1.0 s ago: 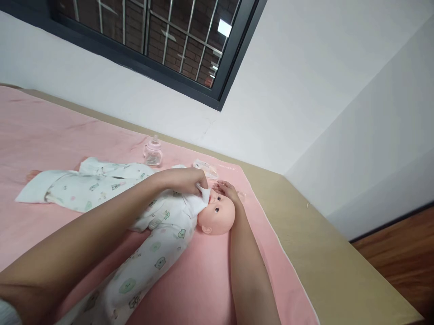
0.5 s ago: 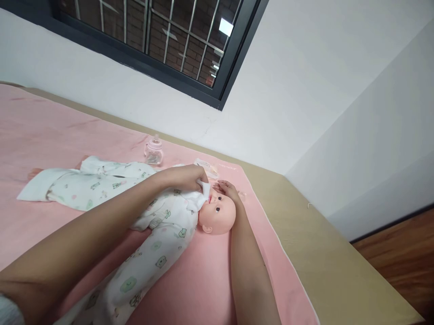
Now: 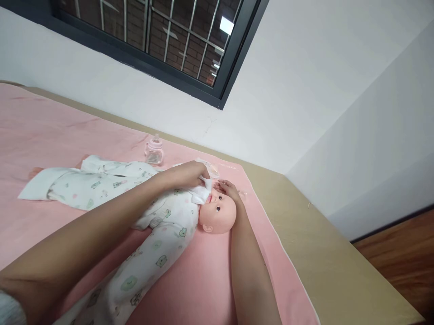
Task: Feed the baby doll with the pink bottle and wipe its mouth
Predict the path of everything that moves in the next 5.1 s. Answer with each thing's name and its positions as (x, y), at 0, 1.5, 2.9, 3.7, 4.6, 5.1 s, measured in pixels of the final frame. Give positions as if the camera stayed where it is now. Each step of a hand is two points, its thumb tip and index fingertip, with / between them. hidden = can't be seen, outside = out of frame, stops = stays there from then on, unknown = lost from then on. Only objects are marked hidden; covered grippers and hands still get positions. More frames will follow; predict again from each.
white wipe cloth: (203, 191) (205, 195) (214, 170) (223, 179) (209, 159) (207, 166)
left hand: (199, 182)/(202, 187) (202, 187)/(209, 193) (192, 161)/(197, 154) (154, 133)/(156, 132) (153, 130)/(155, 132) (152, 135)/(155, 134)
right hand: (219, 183)/(219, 180) (219, 182)/(219, 180) (223, 161)/(228, 161) (229, 173)/(224, 170) (214, 165)/(213, 153) (229, 169)/(227, 163)

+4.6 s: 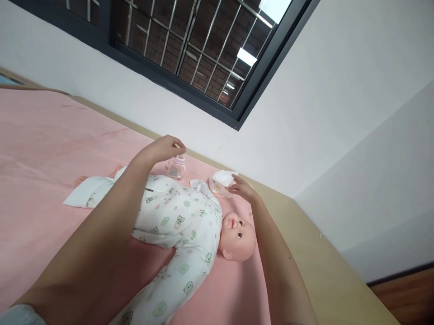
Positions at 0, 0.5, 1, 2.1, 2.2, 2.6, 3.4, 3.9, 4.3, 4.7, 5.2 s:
pink baby bottle: (177, 166) (177, 166) (177, 166) (177, 166) (177, 166) (177, 166) (180, 168) (178, 167) (178, 167) (179, 167) (210, 166)
clear bottle cap: (255, 218) (255, 218) (260, 212) (257, 215) (258, 215) (257, 215) (257, 214) (257, 214) (256, 214) (257, 215) (272, 195)
left hand: (185, 152)/(184, 152) (184, 155)/(184, 154) (175, 163)/(178, 155) (187, 152)/(186, 147) (188, 154)/(185, 146) (178, 165)/(165, 149) (192, 171)/(182, 164) (183, 170)/(180, 165) unknown
right hand: (231, 187)/(230, 173) (245, 191)/(242, 184) (259, 209)/(259, 206) (252, 212)/(260, 209) (252, 214)/(259, 210) (253, 216)/(259, 209) (252, 216)/(259, 209) (252, 216)/(259, 209) (252, 215)/(259, 209) (252, 215)/(260, 209) (269, 185)/(268, 185)

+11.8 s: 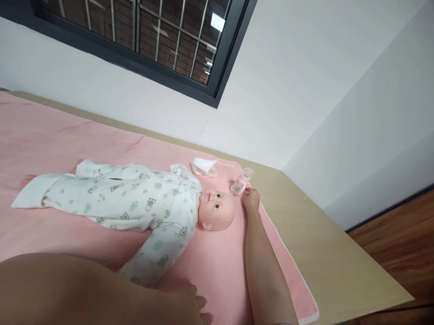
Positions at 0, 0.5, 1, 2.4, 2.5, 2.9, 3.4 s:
pink baby bottle: (240, 184) (240, 184) (240, 182) (195, 169) stops
clear bottle cap: (248, 174) (248, 174) (249, 174) (215, 160) (215, 161) (213, 164) (215, 166)
right hand: (247, 193)/(244, 189) (257, 174)/(258, 170) (243, 174)/(253, 169) (202, 167)/(211, 148) (202, 168)/(210, 150) (204, 172)/(210, 153) (205, 174)/(210, 155)

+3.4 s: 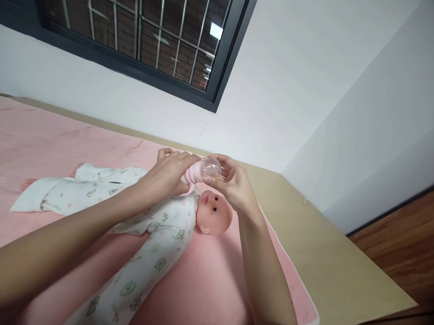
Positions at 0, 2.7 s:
pink baby bottle: (192, 174) (158, 159)
clear bottle cap: (212, 169) (224, 191)
right hand: (202, 177)/(207, 158) (229, 188)/(222, 187)

